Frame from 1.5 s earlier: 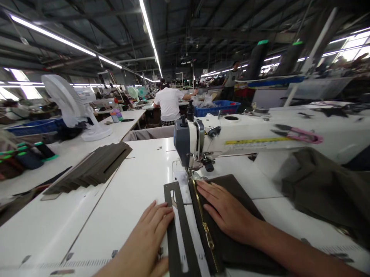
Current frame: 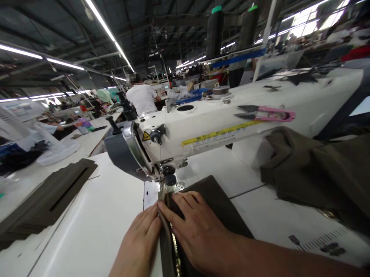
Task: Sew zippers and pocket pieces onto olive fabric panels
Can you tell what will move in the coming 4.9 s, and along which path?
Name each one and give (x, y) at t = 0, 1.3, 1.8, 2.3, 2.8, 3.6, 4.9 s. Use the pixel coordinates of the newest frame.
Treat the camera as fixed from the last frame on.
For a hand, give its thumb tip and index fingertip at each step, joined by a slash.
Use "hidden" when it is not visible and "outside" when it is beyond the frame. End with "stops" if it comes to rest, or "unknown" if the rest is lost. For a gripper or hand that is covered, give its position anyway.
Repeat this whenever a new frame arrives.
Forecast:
olive pocket panel with brass zipper: (208, 231) (202, 221) (201, 219) (205, 228) (203, 219) (201, 217) (194, 186)
slotted olive fabric strip: (172, 242) (174, 228) (175, 227) (177, 235) (177, 228) (169, 220) (168, 195)
left hand: (160, 231)/(169, 210) (162, 210)/(169, 200) (163, 211)/(169, 200) (162, 208)/(170, 199) (163, 202)/(168, 197) (160, 216)/(169, 203) (160, 200)/(165, 199)
right hand: (172, 228)/(158, 206) (182, 220)/(164, 200) (184, 219)/(165, 201) (183, 220)/(167, 199) (180, 210)/(166, 192) (176, 276)/(170, 270) (171, 219)/(170, 224)

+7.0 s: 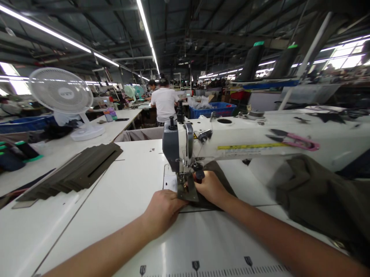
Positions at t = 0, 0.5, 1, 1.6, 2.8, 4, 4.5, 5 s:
olive pocket panel with brass zipper: (209, 185) (209, 183) (208, 184) (211, 184) (212, 176) (209, 175) stops
left hand: (181, 204)/(190, 207) (179, 203)/(188, 207) (183, 209)/(189, 210) (179, 210)/(187, 202) (182, 195)/(188, 192) (179, 188)/(181, 190) stops
right hand: (191, 181)/(191, 185) (193, 178)/(190, 180) (195, 178)/(194, 179) (197, 207)/(185, 198) (197, 194)/(187, 191) (195, 184)/(190, 189) stops

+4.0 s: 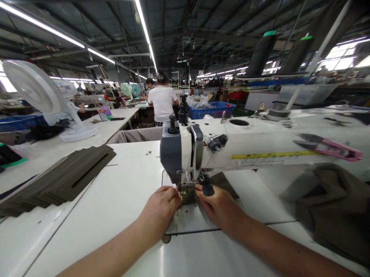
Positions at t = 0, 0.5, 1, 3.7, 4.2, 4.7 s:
olive pocket panel with brass zipper: (215, 185) (215, 183) (216, 184) (204, 237) (230, 250) (218, 242)
slotted olive fabric strip: (187, 192) (187, 192) (187, 193) (216, 210) (219, 203) (219, 197)
left hand: (180, 201)/(183, 202) (180, 198)/(182, 200) (179, 199)/(181, 200) (253, 272)/(259, 255) (204, 237)/(205, 243) (176, 199)/(179, 202)

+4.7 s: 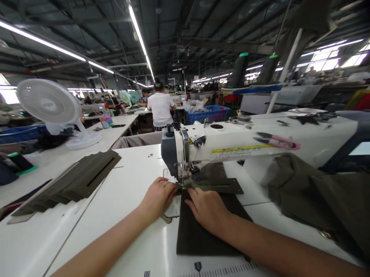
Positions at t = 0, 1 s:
left hand: (175, 189)/(178, 192) (180, 195)/(183, 193)
right hand: (190, 199)/(189, 195) (188, 198)/(186, 186)

